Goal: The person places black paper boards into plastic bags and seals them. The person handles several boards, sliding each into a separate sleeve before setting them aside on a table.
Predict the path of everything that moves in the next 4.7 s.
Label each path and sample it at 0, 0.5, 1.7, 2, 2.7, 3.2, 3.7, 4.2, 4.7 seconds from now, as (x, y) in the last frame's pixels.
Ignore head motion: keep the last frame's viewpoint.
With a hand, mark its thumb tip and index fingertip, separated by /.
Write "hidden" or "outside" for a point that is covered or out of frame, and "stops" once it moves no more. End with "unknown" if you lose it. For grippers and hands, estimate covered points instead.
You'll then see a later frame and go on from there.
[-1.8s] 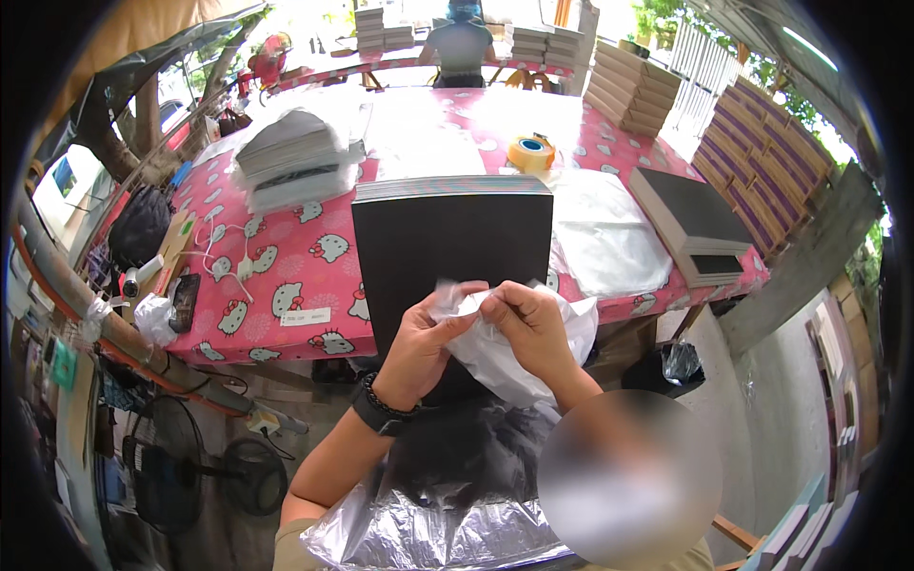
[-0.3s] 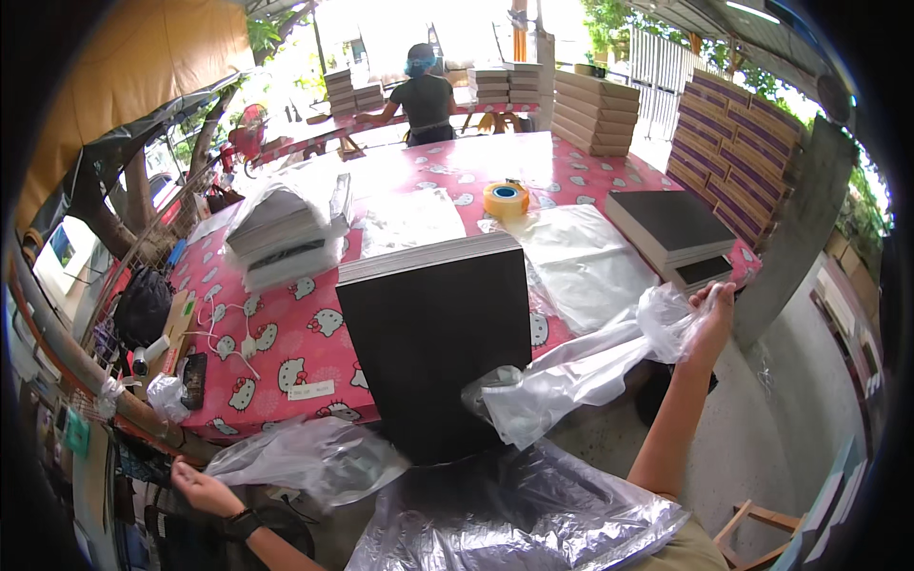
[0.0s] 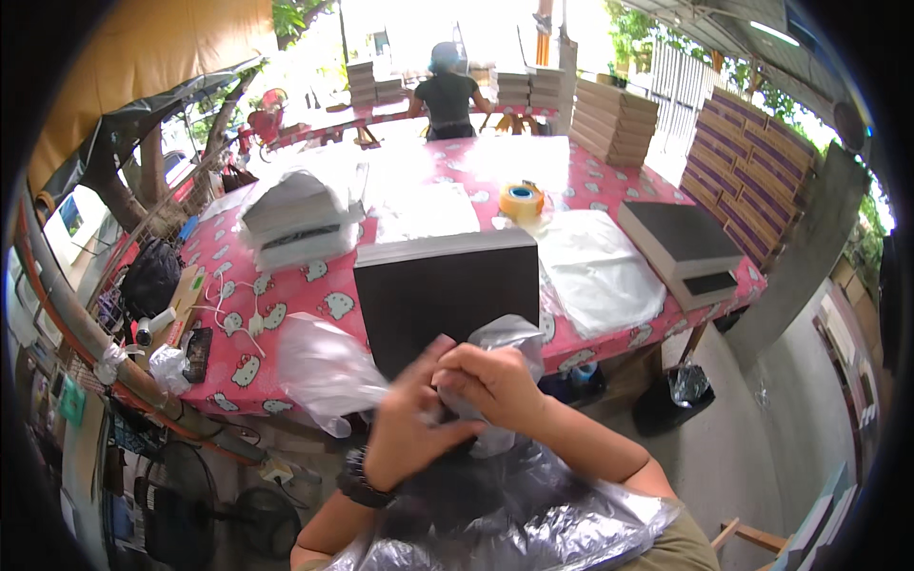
clear plastic bag: (503, 357) (314, 474) (170, 566) (441, 314) (474, 383) (476, 336) (569, 338) (472, 379) (511, 505)
clear plastic bag: (328, 371) (347, 365) (363, 391) (366, 396) (326, 421) (369, 441) (360, 437) (349, 434) (343, 432)
black paper board: (446, 321) (446, 321) (446, 321) (446, 321) (471, 405) (452, 363) (486, 382) (465, 396) (502, 503)
left hand: (475, 423)/(445, 378) (304, 395)/(323, 383) (292, 400)/(307, 386) (340, 293)/(327, 255) (330, 345)/(329, 361) (359, 406)/(359, 404) (342, 394)/(342, 386) (377, 459)/(382, 453) (308, 442)/(301, 441)
right hand: (443, 378)/(444, 369) (532, 494)/(513, 489) (574, 468)/(529, 460) (542, 267)/(532, 237) (585, 303)/(571, 298) (556, 371)/(549, 368) (565, 354)/(566, 356) (542, 438)/(542, 434) (548, 397)/(546, 392)

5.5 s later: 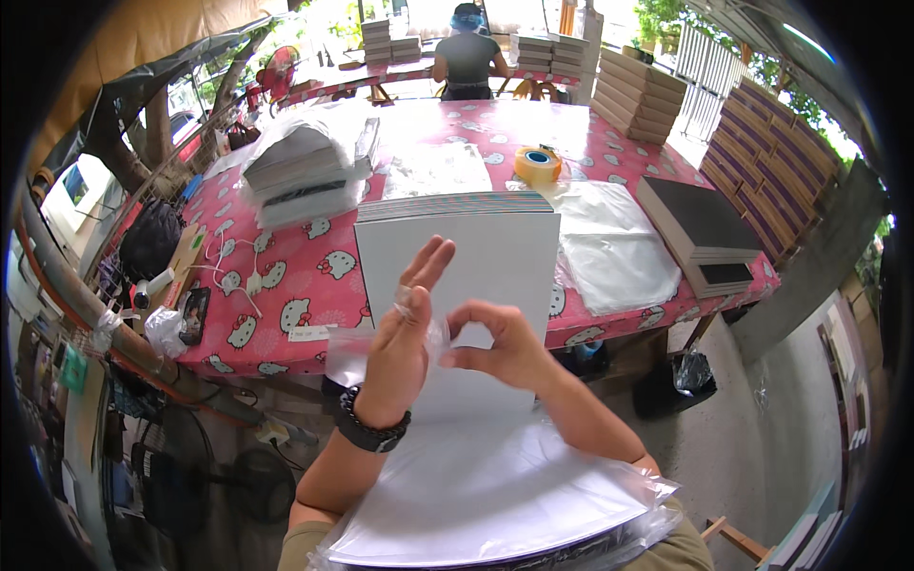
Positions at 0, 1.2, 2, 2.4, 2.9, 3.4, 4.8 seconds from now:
clear plastic bag: (378, 347) (462, 367) (483, 373) (443, 373) (471, 279) (470, 353) (435, 523)
white-faced paper board: (464, 293) (464, 293) (464, 293) (464, 293) (464, 293) (470, 362) (424, 518)
stack of black paper boards: (454, 207) (454, 207) (454, 207) (454, 207) (454, 207) (454, 207) (438, 310)
left hand: (415, 285)/(442, 247) (387, 341)/(407, 358) (324, 383)/(354, 380) (296, 347)/(309, 305) (337, 252)/(334, 233) (367, 389)/(378, 391) (379, 407)/(375, 372)
right hand: (445, 353)/(446, 332) (543, 296)/(524, 308) (629, 279)/(598, 259) (587, 372)/(578, 358) (596, 231)/(586, 233) (575, 386)/(568, 378) (487, 406)/(502, 370)

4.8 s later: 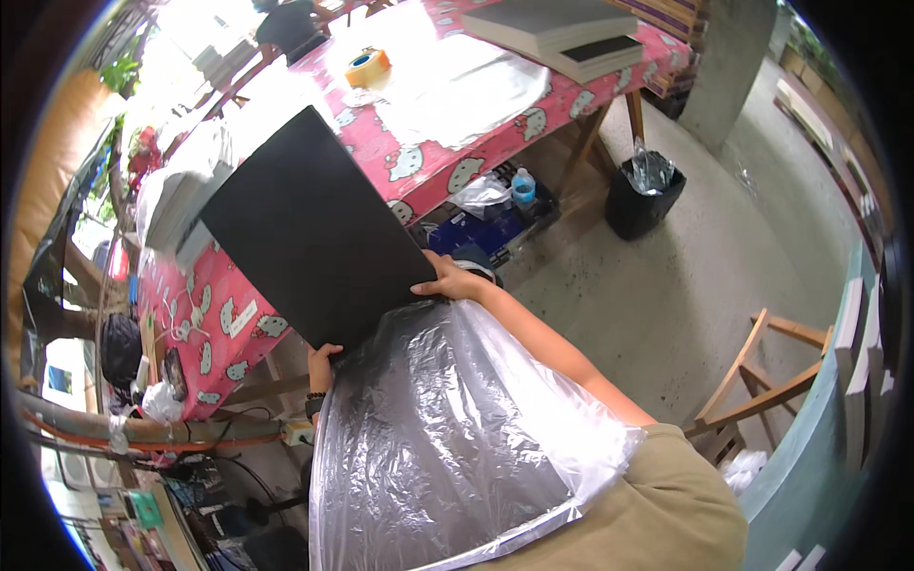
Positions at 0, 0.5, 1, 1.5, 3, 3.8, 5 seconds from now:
clear plastic bag: (450, 435) (450, 435) (450, 435) (450, 435) hidden (449, 450) (431, 424)
clear plastic bag: (481, 193) (481, 193) (481, 193) (481, 193) hidden (526, 212) (319, 290)
white-faced paper board: (436, 435) (436, 435) (436, 435) (436, 435) hidden (442, 449) (427, 417)
stack of black paper boards: (321, 236) (317, 256) (328, 259) (332, 244) (313, 240) stops
left hand: (336, 349)/(320, 322) (351, 367)/(344, 350) (360, 368)/(349, 351) (356, 376)/(347, 362) (284, 373)/(277, 375) (362, 431)/(354, 406) (281, 316)/(259, 304)
right hand: (415, 293)/(417, 252) (419, 310)/(423, 267) (430, 317)/(433, 278) (438, 308)/(441, 276) (481, 249)/(485, 246) (534, 221)/(528, 208) (354, 218)/(355, 217)

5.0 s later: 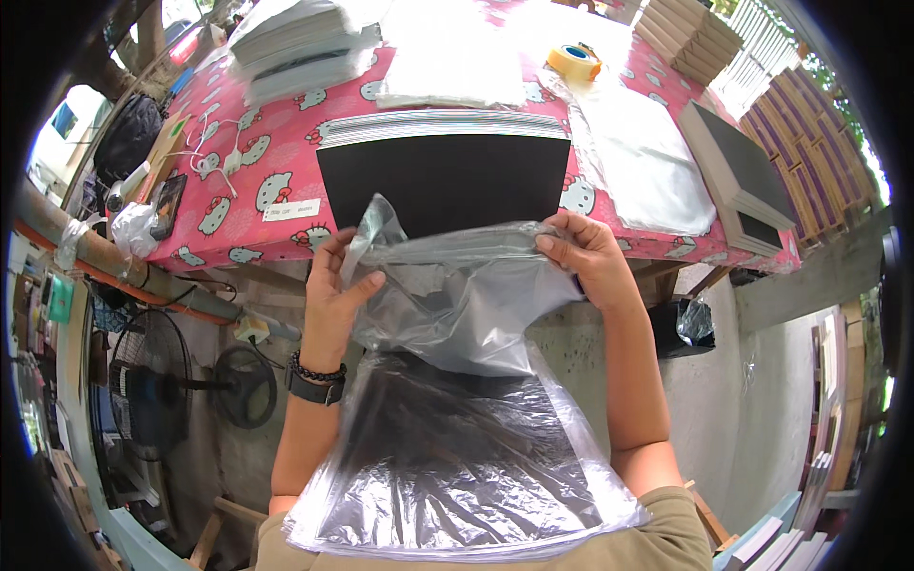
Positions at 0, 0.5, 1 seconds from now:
clear plastic bag: (457, 285) (408, 267) (429, 306)
left hand: (380, 272)/(351, 228) (384, 212)/(380, 222) (390, 278)/(335, 192)
right hand: (543, 240)/(540, 235) (459, 356)/(449, 329) (517, 284)/(496, 265)

